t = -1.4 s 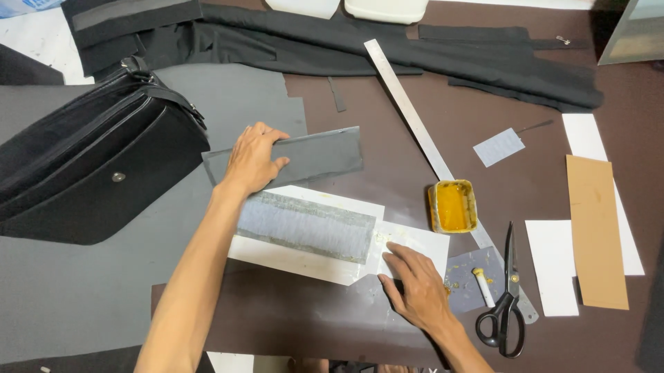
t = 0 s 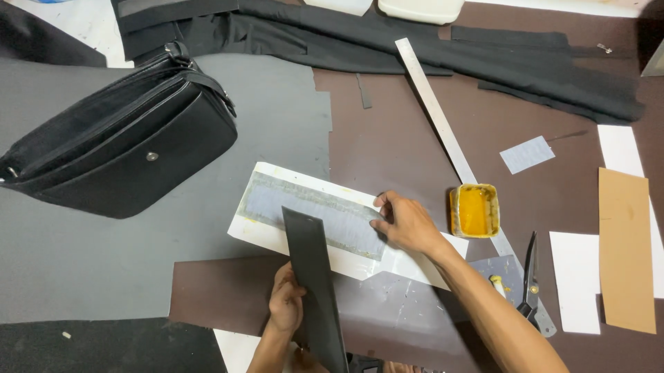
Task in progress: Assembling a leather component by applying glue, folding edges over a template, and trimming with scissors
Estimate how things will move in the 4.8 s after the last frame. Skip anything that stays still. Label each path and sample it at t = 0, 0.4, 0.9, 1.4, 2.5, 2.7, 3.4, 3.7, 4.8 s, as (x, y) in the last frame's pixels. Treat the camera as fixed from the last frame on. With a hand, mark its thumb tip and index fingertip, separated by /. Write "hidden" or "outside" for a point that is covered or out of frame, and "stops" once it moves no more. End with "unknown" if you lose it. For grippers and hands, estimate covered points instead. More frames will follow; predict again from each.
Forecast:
dark gray leather panel with white card backing: (314, 290) (311, 291) (334, 263) (398, 263) (424, 255) (424, 257) (418, 258) (418, 262) (475, 264)
light gray leather strip with glued edges: (314, 214) (314, 214) (314, 214) (314, 214) (315, 218) (314, 214) (201, 204) (107, 195) (360, 288)
left hand: (302, 294)/(304, 284) (300, 293)/(321, 271) (318, 266)/(311, 257) (336, 283)/(334, 263) (328, 205)/(328, 208) (318, 207)/(314, 206) unknown
right hand: (374, 223)/(379, 208) (383, 215)/(384, 223) (389, 221)/(393, 208) (423, 288)/(423, 281) (442, 274)/(427, 253) (442, 276)/(426, 255) (437, 277)/(419, 257) (436, 277)/(419, 263) (478, 285)/(466, 282)

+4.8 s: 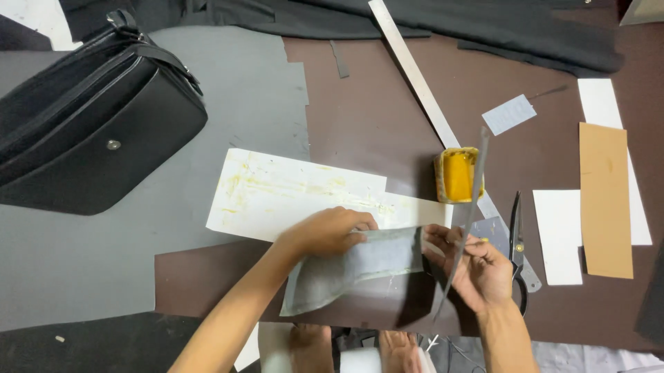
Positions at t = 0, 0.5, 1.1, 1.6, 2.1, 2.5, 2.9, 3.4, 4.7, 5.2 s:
dark gray leather panel with white card backing: (464, 230) (452, 248) (551, 240) (477, 336) (487, 348) (467, 345) (462, 342) (449, 339) (443, 333) (443, 333)
light gray leather strip with glued edges: (351, 264) (369, 262) (344, 262) stops
small gray square leather scrap: (487, 235) (487, 235) (487, 235) (487, 235) (467, 254) (553, 185) (559, 174) (533, 175) (520, 185) (558, 155)
small white glue spreader: (483, 242) (483, 242) (483, 242) (483, 242) (483, 242) (587, 203) (580, 194) (547, 210) (561, 201) (572, 199)
left hand: (362, 238)/(373, 235) (312, 293)/(314, 262) (269, 271)/(265, 229) (387, 313)/(397, 301) (389, 327)/(400, 317) (389, 328)/(399, 320) (389, 328)/(401, 317) (389, 326)/(398, 319) (388, 324)/(399, 317) (387, 324)/(394, 316)
right hand: (468, 250)/(455, 248) (458, 262)/(429, 241) (526, 256)/(521, 257) (467, 250)/(463, 223) (473, 258)/(496, 228) (570, 202)/(580, 202) (586, 196)/(618, 176) (574, 193)/(594, 184) (546, 203)/(565, 185) (578, 150)/(579, 147)

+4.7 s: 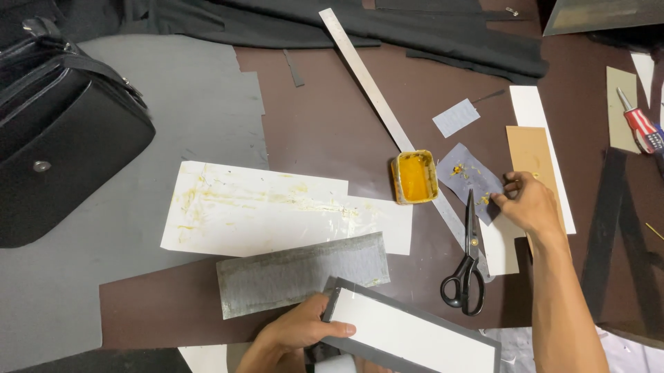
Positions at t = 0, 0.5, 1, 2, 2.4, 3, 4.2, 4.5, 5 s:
dark gray leather panel with white card backing: (408, 333) (407, 332) (408, 331) (366, 283) (353, 284) (360, 257) (324, 293) (322, 286) (319, 282)
small gray square leather scrap: (470, 181) (498, 152) (427, 180) stops
small white glue spreader: (506, 194) (516, 191) (527, 188) stops
left hand: (354, 330)/(365, 322) (353, 330)/(360, 320) (352, 331)/(360, 314) (287, 301)/(282, 317) (263, 303)/(280, 312) (261, 288)/(262, 276) (232, 313)/(222, 301) (226, 300)/(218, 289) (223, 290)/(211, 279)
right hand: (493, 196)/(508, 178) (514, 147)/(515, 144) (413, 194)/(413, 160) (445, 275)/(439, 261) (453, 257)/(455, 259) (455, 251)/(465, 235) (402, 273)/(407, 260) (402, 264)/(406, 257) (395, 262)/(401, 259)

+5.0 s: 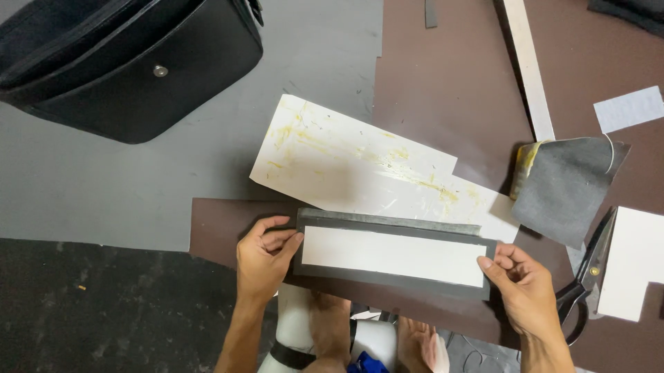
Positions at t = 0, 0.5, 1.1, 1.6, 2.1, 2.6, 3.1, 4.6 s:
dark gray leather panel with white card backing: (394, 257) (393, 255) (389, 254) (388, 254) (404, 285) (430, 287) (482, 297) outside
light gray leather strip with glued edges: (389, 221) (389, 221) (389, 221) (389, 221) (389, 221) (389, 221) (388, 241) (459, 217)
glue-stained white card sheet: (371, 173) (371, 173) (371, 173) (371, 173) (371, 173) (385, 134) (390, 112) (390, 112)
left hand: (300, 237)/(290, 222) (300, 233)/(288, 216) (297, 226)/(284, 208) (297, 225)/(282, 205) (282, 212)/(277, 199) (385, 158)/(396, 127) (408, 269)/(430, 237) (462, 245)/(475, 190)
right hand: (483, 260)/(490, 259) (481, 257)/(489, 251) (478, 257)/(488, 252) (478, 254)/(488, 250) (499, 279)/(502, 260) (526, 266)/(526, 260) (577, 263)/(575, 251) outside/(645, 257)

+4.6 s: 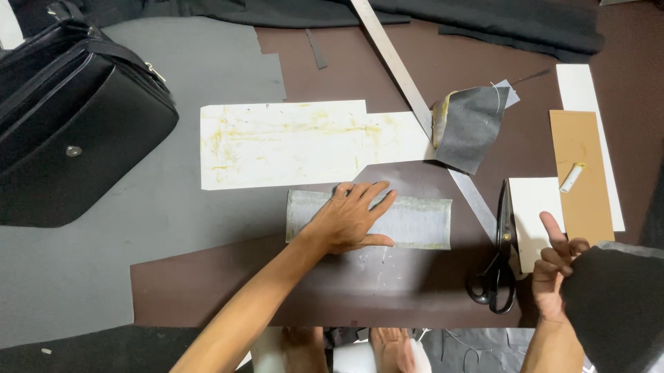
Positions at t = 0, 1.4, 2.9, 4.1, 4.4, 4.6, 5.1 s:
dark gray leather panel with white card backing: (620, 306) (502, 245) (376, 229) (374, 227) stops
light gray leather strip with glued edges: (369, 220) (369, 221) (374, 198) stops
left hand: (393, 245)/(391, 193) (382, 255)/(362, 237) (290, 204)/(277, 189) stops
right hand: (587, 246)/(543, 215) (555, 246)/(548, 224) (455, 227)/(462, 217) (453, 223)/(461, 224) stops

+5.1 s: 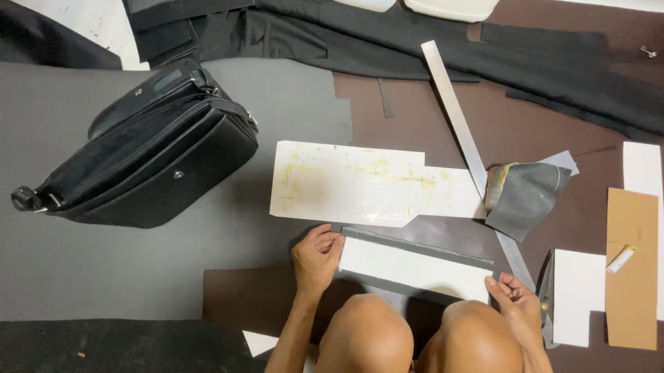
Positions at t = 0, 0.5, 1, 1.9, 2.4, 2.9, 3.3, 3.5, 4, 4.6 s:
left hand: (341, 239)/(332, 226) (340, 238)/(330, 225) (339, 237)/(330, 226) (340, 238)/(331, 228) (342, 240)/(327, 228) (340, 240)/(328, 227) (340, 240)/(328, 226) (339, 239)/(329, 225) (339, 240)/(328, 226) (339, 240)/(341, 236)

